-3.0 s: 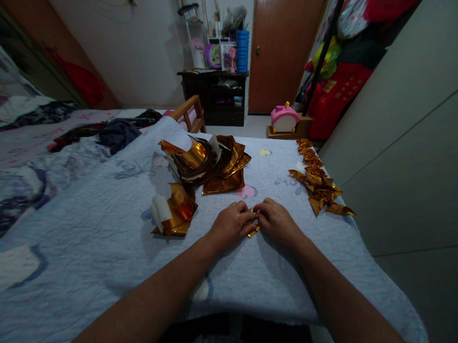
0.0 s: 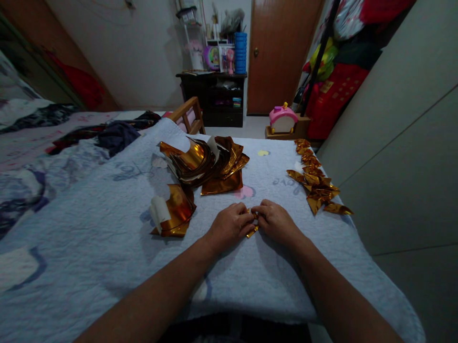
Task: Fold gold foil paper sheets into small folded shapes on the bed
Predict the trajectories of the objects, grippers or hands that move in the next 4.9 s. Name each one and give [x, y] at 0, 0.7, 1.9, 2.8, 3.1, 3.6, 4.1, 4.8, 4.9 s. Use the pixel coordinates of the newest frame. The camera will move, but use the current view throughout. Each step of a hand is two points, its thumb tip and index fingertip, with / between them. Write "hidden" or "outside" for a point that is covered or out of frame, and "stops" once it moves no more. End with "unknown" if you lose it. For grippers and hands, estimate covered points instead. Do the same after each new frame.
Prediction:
left hand: [253, 226]/[252, 223] [251, 226]/[254, 222] [253, 225]/[255, 223] [252, 225]/[249, 226] [253, 224]/[244, 221] [251, 225]/[249, 221] [244, 219]/[243, 213] [245, 220]/[245, 218] [245, 220]/[245, 220]
right hand: [258, 215]/[252, 218] [258, 215]/[252, 216] [270, 222]/[256, 224] [258, 216]/[252, 218] [257, 216]/[251, 219] [258, 220]/[252, 222] [258, 221]/[249, 219] [254, 214]/[251, 215] [252, 213]/[249, 215]

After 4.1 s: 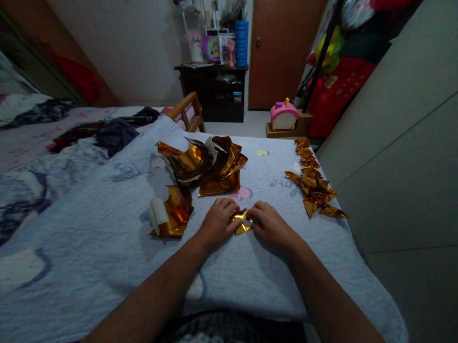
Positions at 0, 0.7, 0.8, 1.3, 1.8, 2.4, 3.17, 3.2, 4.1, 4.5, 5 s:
small folded gold foil paper: [243, 221] [244, 223] [244, 223] [244, 224] [244, 223] [244, 226] [252, 218] [252, 218] [248, 212] [248, 214] [246, 217]
left hand: [241, 220]/[240, 214] [242, 221]/[242, 220] [242, 221]/[242, 222] [244, 222]/[245, 224] [243, 222]/[244, 216] [242, 224]/[244, 226] [251, 230]/[249, 223] [252, 233]/[249, 223] [240, 214]/[242, 216] [241, 218]/[244, 220] [241, 222]/[245, 222]
right hand: [254, 223]/[246, 221] [251, 216]/[248, 217] [249, 214]/[246, 216] [248, 215]/[247, 212] [248, 215]/[246, 212] [252, 216]/[245, 215] [257, 209]/[257, 210] [257, 209]/[258, 209] [258, 212]/[257, 209] [258, 214]/[256, 216] [253, 225]/[252, 220]

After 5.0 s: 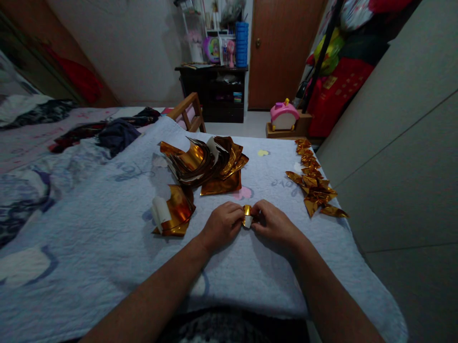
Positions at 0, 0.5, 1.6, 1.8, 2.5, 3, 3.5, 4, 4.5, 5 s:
left hand: [242, 220]/[246, 221] [240, 219]/[243, 221] [240, 219]/[245, 221] [241, 220]/[246, 219] [242, 215]/[242, 218] [244, 220]/[244, 220] [246, 220]/[248, 220] [243, 217]/[242, 221] [242, 214]/[237, 220] [239, 214]/[236, 216]
right hand: [254, 223]/[253, 218] [258, 220]/[252, 219] [255, 219]/[250, 221] [255, 219]/[250, 221] [253, 215]/[251, 217] [254, 219]/[249, 220] [255, 219]/[250, 219] [250, 215]/[249, 220] stops

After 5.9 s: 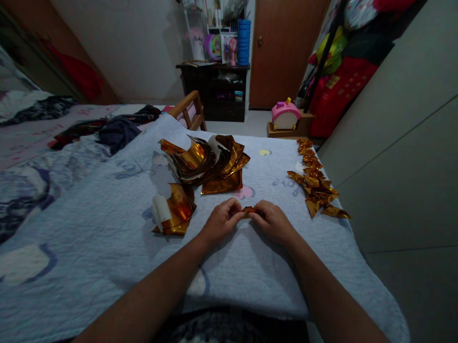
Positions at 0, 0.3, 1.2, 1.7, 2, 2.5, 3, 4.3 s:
right hand: [251, 214]/[253, 218] [250, 213]/[256, 220] [250, 214]/[257, 223] [251, 214]/[258, 223] [252, 213]/[254, 221] [255, 210]/[254, 215] [254, 211]/[256, 215] [249, 210]/[249, 202]

